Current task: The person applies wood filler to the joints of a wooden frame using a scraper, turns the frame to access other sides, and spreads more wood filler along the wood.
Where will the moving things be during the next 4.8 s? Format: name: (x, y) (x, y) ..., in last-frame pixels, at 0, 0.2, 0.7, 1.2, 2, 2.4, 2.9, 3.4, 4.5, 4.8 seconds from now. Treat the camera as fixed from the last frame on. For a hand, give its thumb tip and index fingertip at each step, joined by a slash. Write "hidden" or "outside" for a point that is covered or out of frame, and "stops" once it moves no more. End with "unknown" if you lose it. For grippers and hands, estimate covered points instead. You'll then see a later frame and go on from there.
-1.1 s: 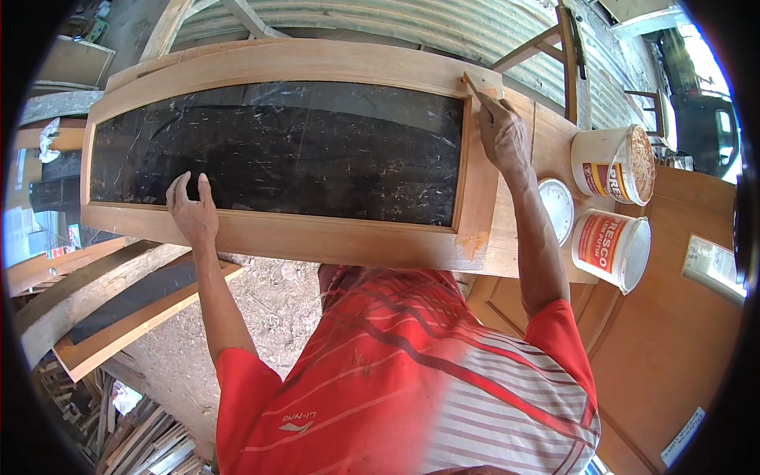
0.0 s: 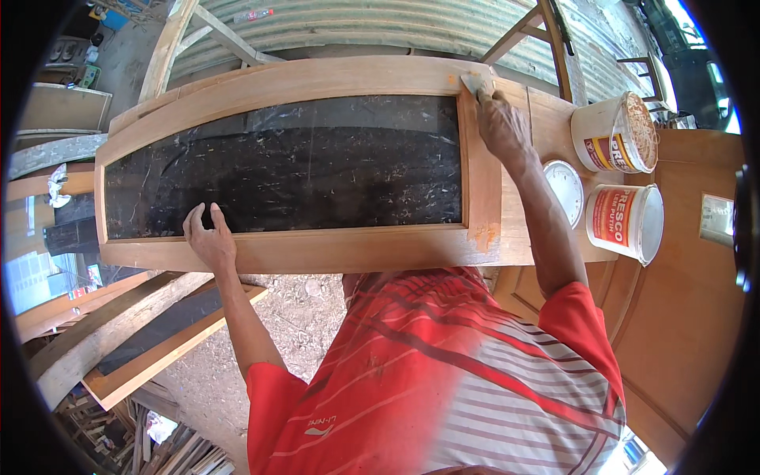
metal scraper with dark handle: (480, 89) (472, 86) (478, 87) (460, 86) (426, 256) (431, 281) (460, 273) (446, 274) (493, 99) (488, 87)
left hand: (213, 206)/(201, 205) (210, 207)/(199, 206) (210, 207)/(200, 206) (209, 211)/(201, 210) (340, 263)/(332, 214) (350, 258)/(353, 219) (359, 261)/(351, 215) (359, 262)/(351, 220) (353, 231)/(345, 228) (349, 229)/(342, 229)
right hand: (480, 105)/(484, 100) (478, 100)/(479, 93) (483, 98)/(490, 98) (464, 98)/(468, 98) (417, 276)/(434, 255) (421, 300)/(422, 290) (456, 286)/(455, 286) (444, 289)/(445, 286) (500, 116)/(498, 108) (497, 101)/(493, 93)

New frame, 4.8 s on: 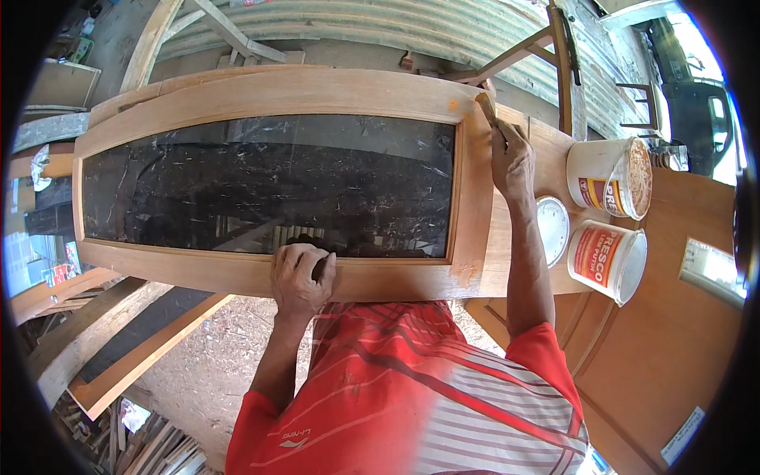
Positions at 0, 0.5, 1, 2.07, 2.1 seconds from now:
metal scraper with dark handle: (490, 115) (479, 117) (478, 123) (462, 126) (461, 124)
right hand: (498, 131)/(495, 122) (488, 140)/(487, 121) (484, 145)/(487, 129) (458, 135)/(463, 126) (458, 135)/(463, 125)

